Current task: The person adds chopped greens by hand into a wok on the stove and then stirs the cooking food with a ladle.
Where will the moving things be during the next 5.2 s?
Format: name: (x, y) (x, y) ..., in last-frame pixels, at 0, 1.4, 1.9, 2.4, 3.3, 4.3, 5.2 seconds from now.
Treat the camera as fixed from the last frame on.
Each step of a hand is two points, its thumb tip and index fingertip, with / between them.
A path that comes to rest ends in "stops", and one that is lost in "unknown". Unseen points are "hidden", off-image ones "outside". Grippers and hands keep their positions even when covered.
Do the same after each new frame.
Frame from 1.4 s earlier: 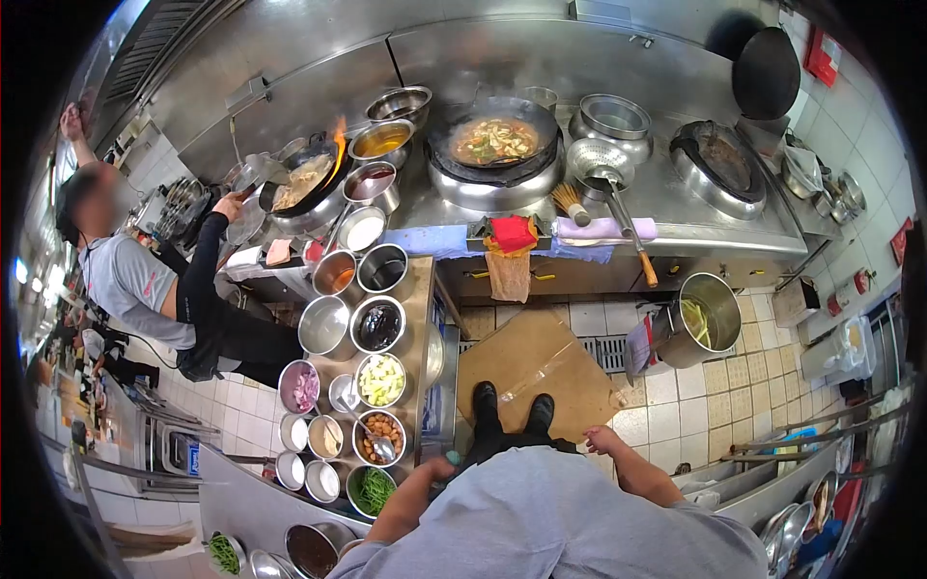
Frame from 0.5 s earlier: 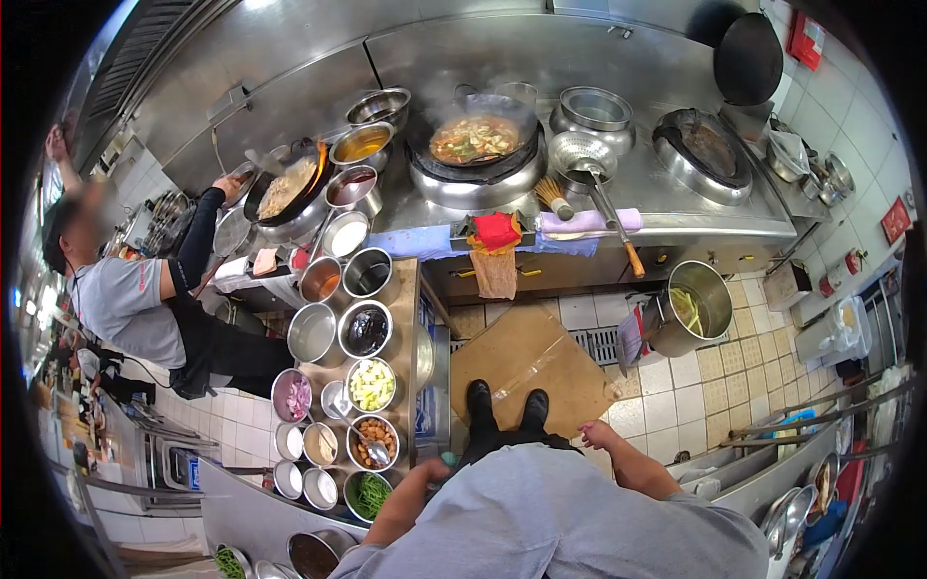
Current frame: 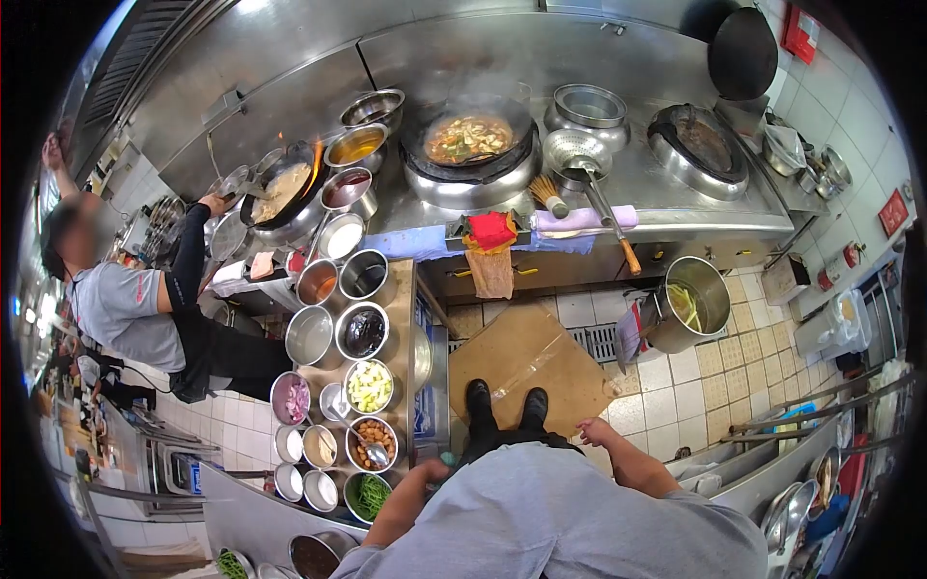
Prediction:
long metal ladle with wooden grip: (608, 211) (608, 211) (608, 211) (608, 211) (608, 211) (602, 174) (488, 144)
green cloth: (448, 459) (448, 460) (447, 457) (448, 458) (448, 459) (460, 380) (446, 235)
left hand: (450, 475)/(445, 474) (451, 472)/(445, 470) (454, 474)/(443, 470) (448, 474)/(441, 472) (449, 473)/(445, 470) (466, 391)/(456, 382) (457, 234)/(458, 235)
right hand: (581, 426)/(575, 427) (583, 428)/(577, 430) (584, 430)/(577, 431) (584, 429)/(577, 431) (583, 428)/(578, 430) (616, 209)/(618, 210) (530, 158)/(525, 145)

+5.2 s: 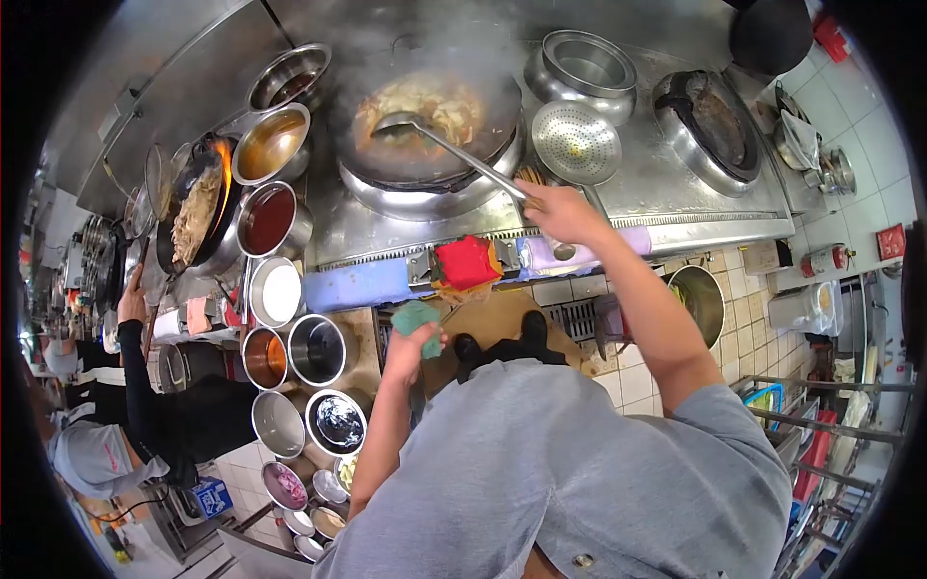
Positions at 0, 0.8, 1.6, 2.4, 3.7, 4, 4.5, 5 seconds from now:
long metal ladle with wooden grip: (463, 155) (491, 141) (501, 141) (454, 145) (491, 127) (496, 113) (497, 113) (443, 149)
green cloth: (417, 324) (413, 283) (397, 297) (398, 297) (421, 381) (419, 389) (418, 391) (419, 370)
left hand: (432, 324)/(432, 318) (418, 280)/(425, 273) (401, 286)/(417, 284) (402, 291)/(414, 290) (427, 389)/(420, 389) (433, 403)/(427, 401) (430, 402)/(426, 403) (423, 387)/(424, 388)
right hand: (540, 209)/(530, 180) (528, 186)/(522, 166) (560, 196)/(549, 175) (511, 193)/(504, 178) (530, 182)/(532, 156) (539, 184)/(535, 165) (522, 167)/(520, 150) (536, 194)/(506, 167)

